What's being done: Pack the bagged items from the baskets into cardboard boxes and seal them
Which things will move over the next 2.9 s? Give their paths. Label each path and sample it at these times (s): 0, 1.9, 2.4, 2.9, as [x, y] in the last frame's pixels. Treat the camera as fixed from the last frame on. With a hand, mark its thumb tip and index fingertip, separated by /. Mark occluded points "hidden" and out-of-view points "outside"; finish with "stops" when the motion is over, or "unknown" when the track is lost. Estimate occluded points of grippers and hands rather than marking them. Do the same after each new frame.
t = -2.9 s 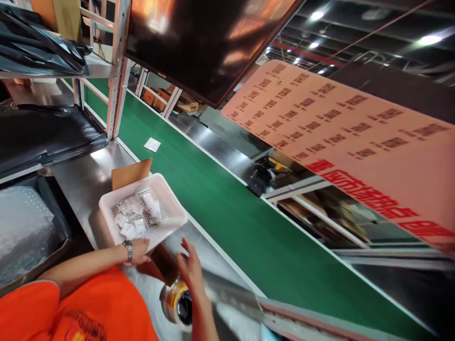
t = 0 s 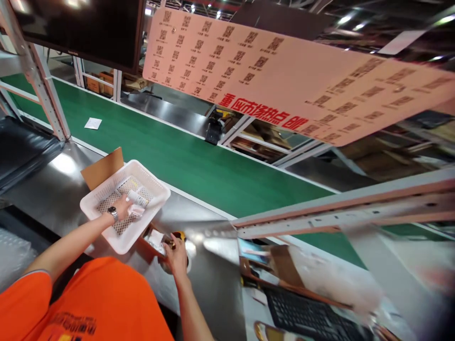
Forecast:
bunch of small white bagged items: [135, 204] [137, 203] [156, 234] hidden
left hand: [127, 213]/[130, 207] [133, 214]/[141, 209] [150, 226]/[151, 229] [150, 248]/[150, 249]
right hand: [166, 240]/[169, 235] [150, 233]/[150, 236] [173, 241]/[171, 236] [155, 243]/[161, 245]

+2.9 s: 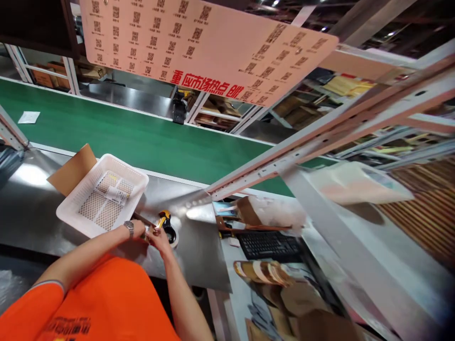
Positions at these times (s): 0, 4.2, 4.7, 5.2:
yellow tape dispenser: [168, 230] [154, 240] [160, 250] [160, 248]
small cardboard box: [146, 230] [140, 240] [142, 241] [144, 241]
left hand: [141, 237]/[141, 237] [135, 220]/[131, 227] unknown
right hand: [144, 231]/[151, 230] [155, 248]/[154, 237] [162, 259]/[161, 248] [162, 260]/[160, 248]

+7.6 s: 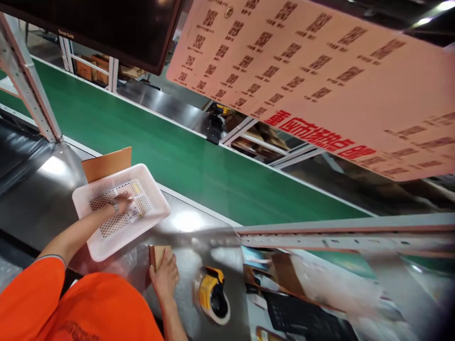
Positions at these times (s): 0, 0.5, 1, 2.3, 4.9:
white shipping label: [135, 202] [132, 199] [128, 196] outside [172, 278]
right hand: [155, 267]/[167, 251] [158, 266]/[169, 251] [156, 255]/[168, 246] outside [162, 282]/[165, 289]

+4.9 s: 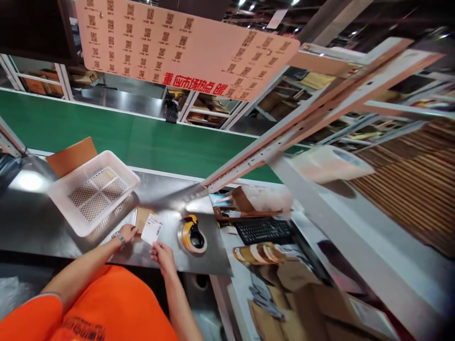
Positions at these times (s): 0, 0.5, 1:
left hand: [136, 227]/[136, 234] [130, 234]/[132, 234] [126, 242]/[127, 243]
right hand: [148, 238]/[153, 244] [150, 231]/[152, 235] [153, 226]/[158, 229]

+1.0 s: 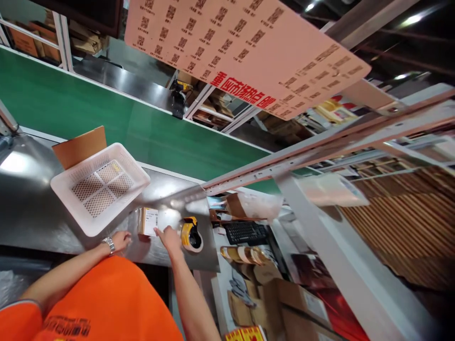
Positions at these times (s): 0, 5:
white shipping label: [151, 223] [132, 125]
left hand: [130, 240]/[131, 240] [88, 185]/[83, 189]

